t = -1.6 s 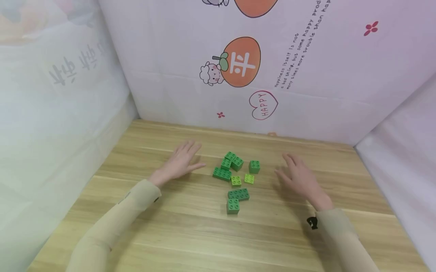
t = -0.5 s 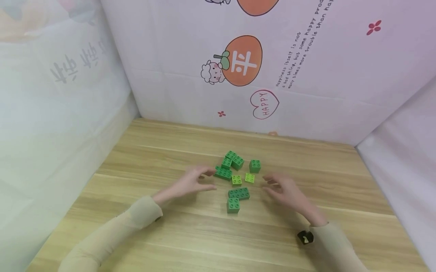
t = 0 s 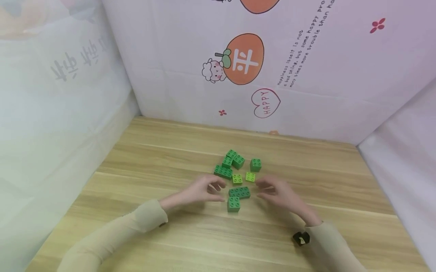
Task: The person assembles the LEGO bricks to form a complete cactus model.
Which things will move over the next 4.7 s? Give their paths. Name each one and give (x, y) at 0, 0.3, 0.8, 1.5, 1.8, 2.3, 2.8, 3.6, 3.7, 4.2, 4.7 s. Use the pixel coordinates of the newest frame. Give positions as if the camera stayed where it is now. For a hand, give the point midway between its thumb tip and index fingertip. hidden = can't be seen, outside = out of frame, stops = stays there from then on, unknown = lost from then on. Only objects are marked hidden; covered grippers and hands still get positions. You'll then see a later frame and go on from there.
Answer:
dark green long brick: (240, 193) (240, 193) (240, 193) (240, 193) (240, 193) (240, 194) (243, 193) (248, 190) stops
left hand: (230, 193) (234, 198) (237, 204) (236, 204) (236, 204) (236, 204) (236, 202) (236, 198) stops
right hand: (260, 190) (257, 191) (253, 192) (251, 193) (248, 194) (248, 194) (252, 194) (258, 191) stops

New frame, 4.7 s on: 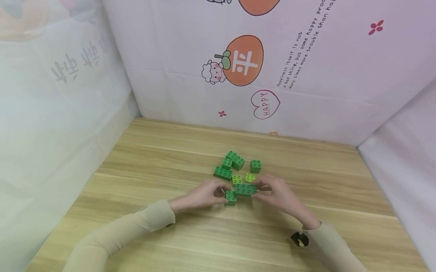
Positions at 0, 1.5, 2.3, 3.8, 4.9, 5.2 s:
dark green long brick: (246, 190) (238, 193) stops
right hand: (256, 192) (248, 195) (246, 194) (242, 194) stops

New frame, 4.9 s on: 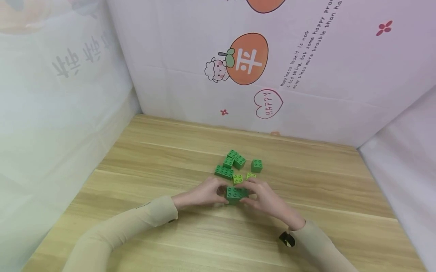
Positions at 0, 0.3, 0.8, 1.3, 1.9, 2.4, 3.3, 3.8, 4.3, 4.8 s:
right hand: (242, 195) (242, 194) (243, 193) (243, 193) (243, 194) (242, 194) (240, 192) (241, 194) (249, 182) (247, 179)

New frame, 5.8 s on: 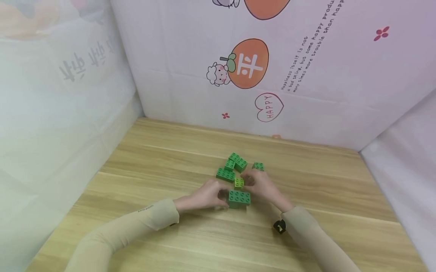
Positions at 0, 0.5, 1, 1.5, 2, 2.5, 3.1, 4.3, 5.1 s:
lime green square brick: (239, 183) (239, 183) (239, 183) (241, 180) (240, 183) (238, 188) (236, 192) stops
right hand: (246, 183) (245, 184) (246, 184) (247, 181) (246, 185) (244, 190) (243, 194) (241, 196) (241, 197)

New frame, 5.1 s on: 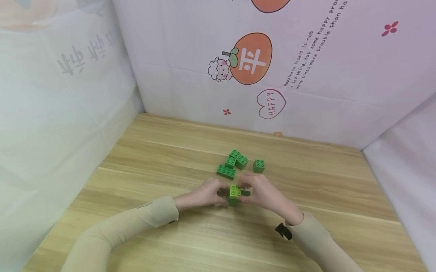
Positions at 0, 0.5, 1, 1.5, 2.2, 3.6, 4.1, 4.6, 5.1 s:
left hand: (235, 200) (235, 200) (235, 200) (235, 200) (235, 200) (235, 200) (230, 184) (226, 166) (226, 169)

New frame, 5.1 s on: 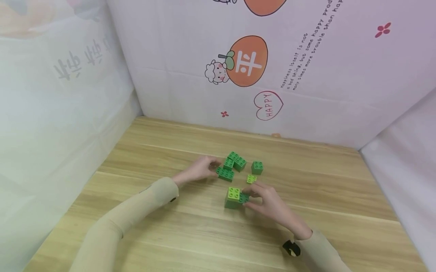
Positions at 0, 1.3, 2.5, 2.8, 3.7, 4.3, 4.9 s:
green long brick: (225, 175) (226, 175) (225, 174) (227, 174) (230, 178) (230, 183) (230, 185)
left hand: (224, 171) (226, 175) (225, 173) (226, 173) (229, 178) (229, 183) (229, 184)

